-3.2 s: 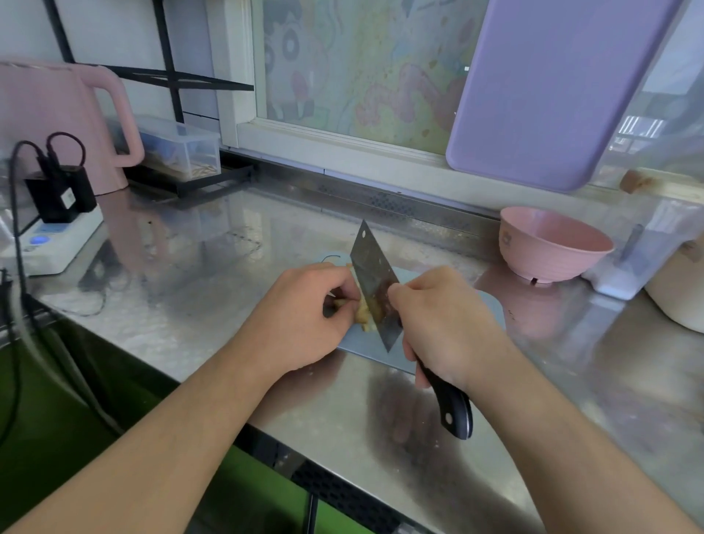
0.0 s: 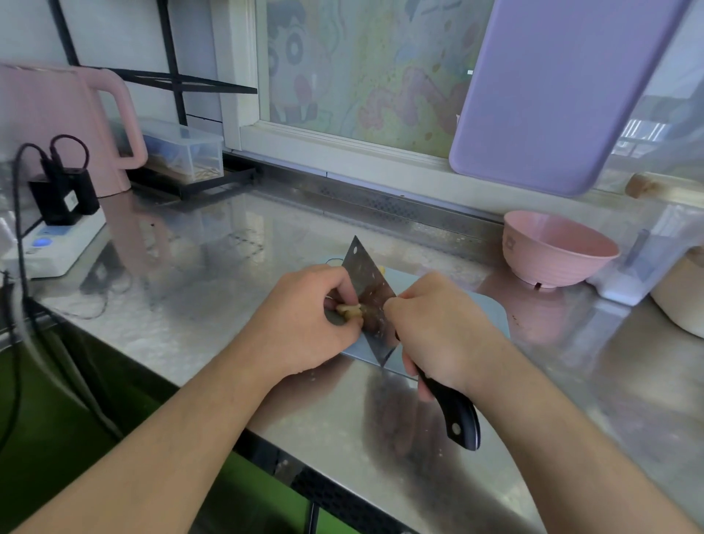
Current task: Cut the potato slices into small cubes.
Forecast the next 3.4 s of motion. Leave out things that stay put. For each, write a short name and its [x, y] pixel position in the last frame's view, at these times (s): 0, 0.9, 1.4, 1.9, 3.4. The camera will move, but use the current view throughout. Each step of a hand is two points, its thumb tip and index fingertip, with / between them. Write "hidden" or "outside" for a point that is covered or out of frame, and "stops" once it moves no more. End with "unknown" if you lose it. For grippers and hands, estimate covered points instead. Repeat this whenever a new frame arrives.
right hand: [391, 308]/[389, 336] [411, 307]/[419, 337] [399, 301]/[408, 332] [395, 305]/[403, 331] [394, 304]/[402, 336]

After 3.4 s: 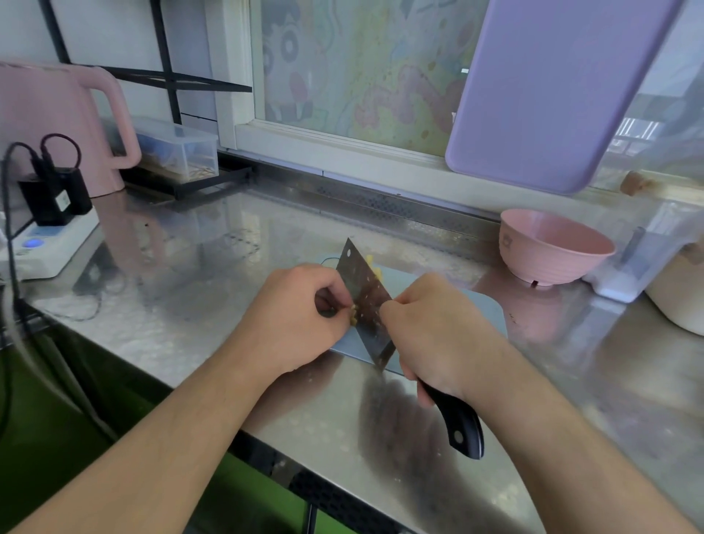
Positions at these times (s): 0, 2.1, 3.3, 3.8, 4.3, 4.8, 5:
yellow potato pieces: [352, 315] [348, 305] [350, 309] [345, 308] [342, 309] [373, 311] [386, 312]
right hand: [391, 303]/[399, 335] [387, 314]/[393, 341] [405, 308]/[413, 343] [402, 310]/[415, 342] [383, 302]/[390, 332] [379, 303]/[384, 327] [406, 322]/[416, 347]

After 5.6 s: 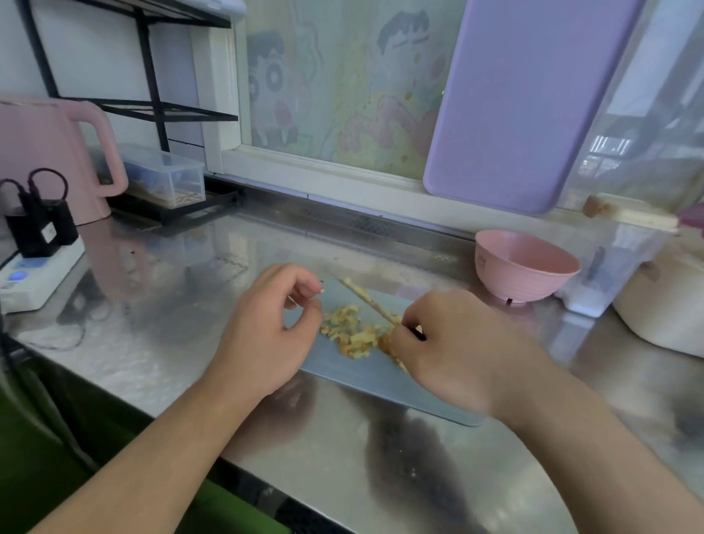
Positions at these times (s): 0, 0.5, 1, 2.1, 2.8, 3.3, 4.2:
steel cleaver with black handle: [385, 314] [405, 350] [425, 348] [424, 348] [423, 343] [424, 348] [427, 348]
left hand: [312, 302]/[318, 299] [382, 328]/[384, 330] [422, 298]/[408, 302] [428, 277]/[401, 299] [397, 271]/[357, 297] [380, 321]/[340, 314] [396, 322]/[369, 310]
right hand: [397, 324]/[435, 348] [414, 372]/[424, 358] [430, 386]/[460, 352] [445, 385]/[492, 367] [462, 378]/[505, 365] [462, 380]/[511, 365] [464, 385]/[517, 367]

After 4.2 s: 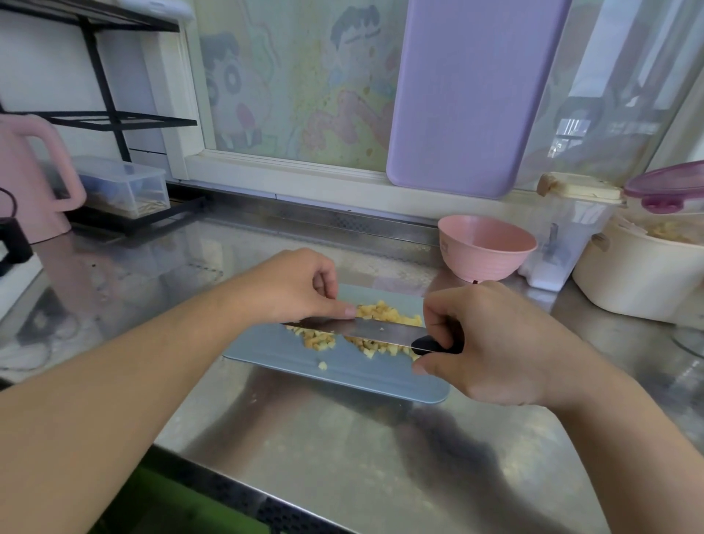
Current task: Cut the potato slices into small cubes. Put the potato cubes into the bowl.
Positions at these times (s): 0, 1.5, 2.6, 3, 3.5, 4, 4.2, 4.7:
steel cleaver with black handle: [380, 333] [399, 300] [429, 309] [416, 307] [446, 304] [426, 314] [443, 296] [445, 291]
yellow potato pieces: [357, 329] [357, 329] [370, 328] [379, 329] [400, 324] stops
left hand: [357, 312]/[331, 302] [277, 235]/[287, 212] [339, 305]/[319, 282] [368, 311]/[343, 278] [321, 293]/[323, 286] [337, 296]/[332, 286] [334, 291]/[336, 284] [390, 312]/[406, 311]
right hand: [417, 365]/[462, 342] [442, 320]/[474, 317] [460, 323]/[467, 333] [447, 315]/[446, 332] [480, 310]/[480, 325] [460, 315]/[459, 331] [476, 306]/[476, 318] [477, 301]/[482, 315]

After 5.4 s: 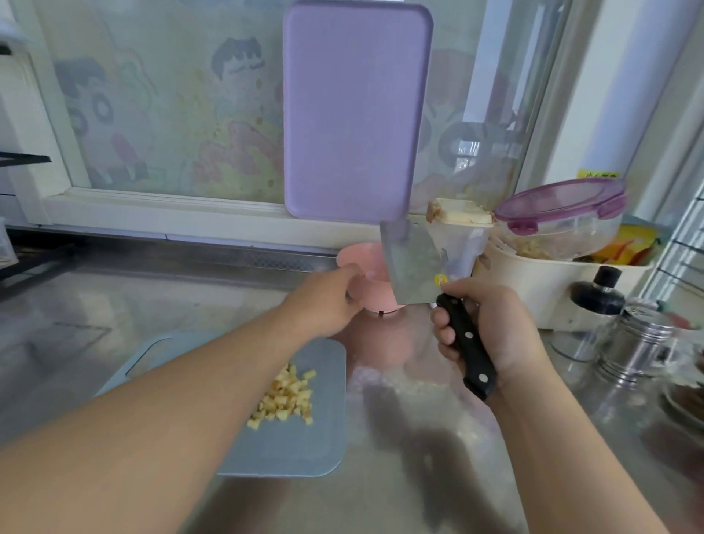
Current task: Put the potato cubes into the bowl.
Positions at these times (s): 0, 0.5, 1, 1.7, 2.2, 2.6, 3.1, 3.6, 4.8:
steel cleaver with black handle: [420, 273] [381, 291] [368, 372] [350, 392] [314, 404] [300, 405] [290, 390] [299, 302] [339, 265]
yellow potato pieces: [283, 396] [283, 396] [283, 396] [260, 396] [266, 385] [273, 370] [251, 386] [232, 400] [232, 400]
pink bowl: [380, 277] [305, 285] stops
left hand: [360, 296]/[362, 285] [289, 299]/[282, 301] [202, 333]/[208, 325] [262, 374]/[233, 335] [298, 369]/[261, 324] [295, 359]/[272, 317] [283, 337]/[283, 327] [291, 259]/[288, 265] [327, 241]/[339, 232]
right hand: [437, 289]/[443, 302] [409, 314]/[417, 323] [396, 377]/[409, 374] [376, 402]/[384, 407] [333, 410]/[334, 423] [310, 401]/[307, 413] [300, 380]/[298, 395] [309, 305]/[305, 308] [364, 266]/[357, 273]

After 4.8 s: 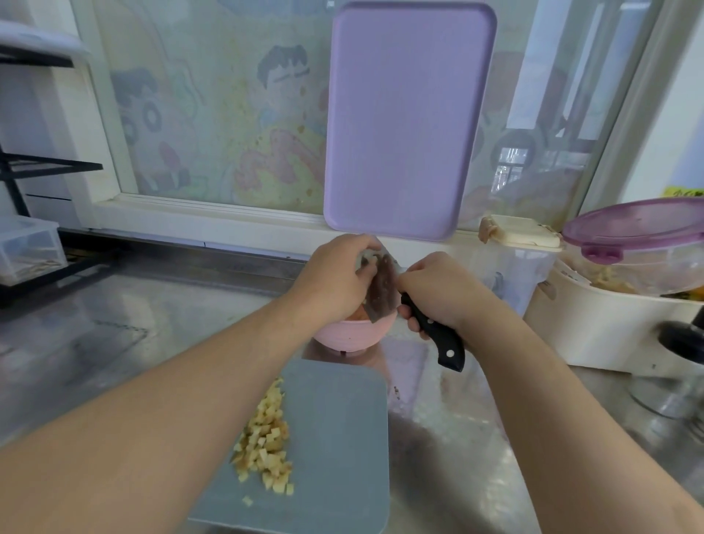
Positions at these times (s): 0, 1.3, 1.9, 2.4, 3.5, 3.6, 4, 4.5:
steel cleaver with black handle: [384, 290] [394, 280] stops
left hand: [370, 261]/[383, 251] [269, 308]/[278, 307] [269, 310]/[267, 331] [324, 288]/[362, 273] [347, 293]/[347, 283] [334, 286]/[349, 279] [334, 291]/[344, 278] [331, 296]/[347, 282]
right hand: [412, 292]/[404, 299] [424, 290]/[418, 291] [424, 291]/[420, 295] [432, 290]/[425, 289] stops

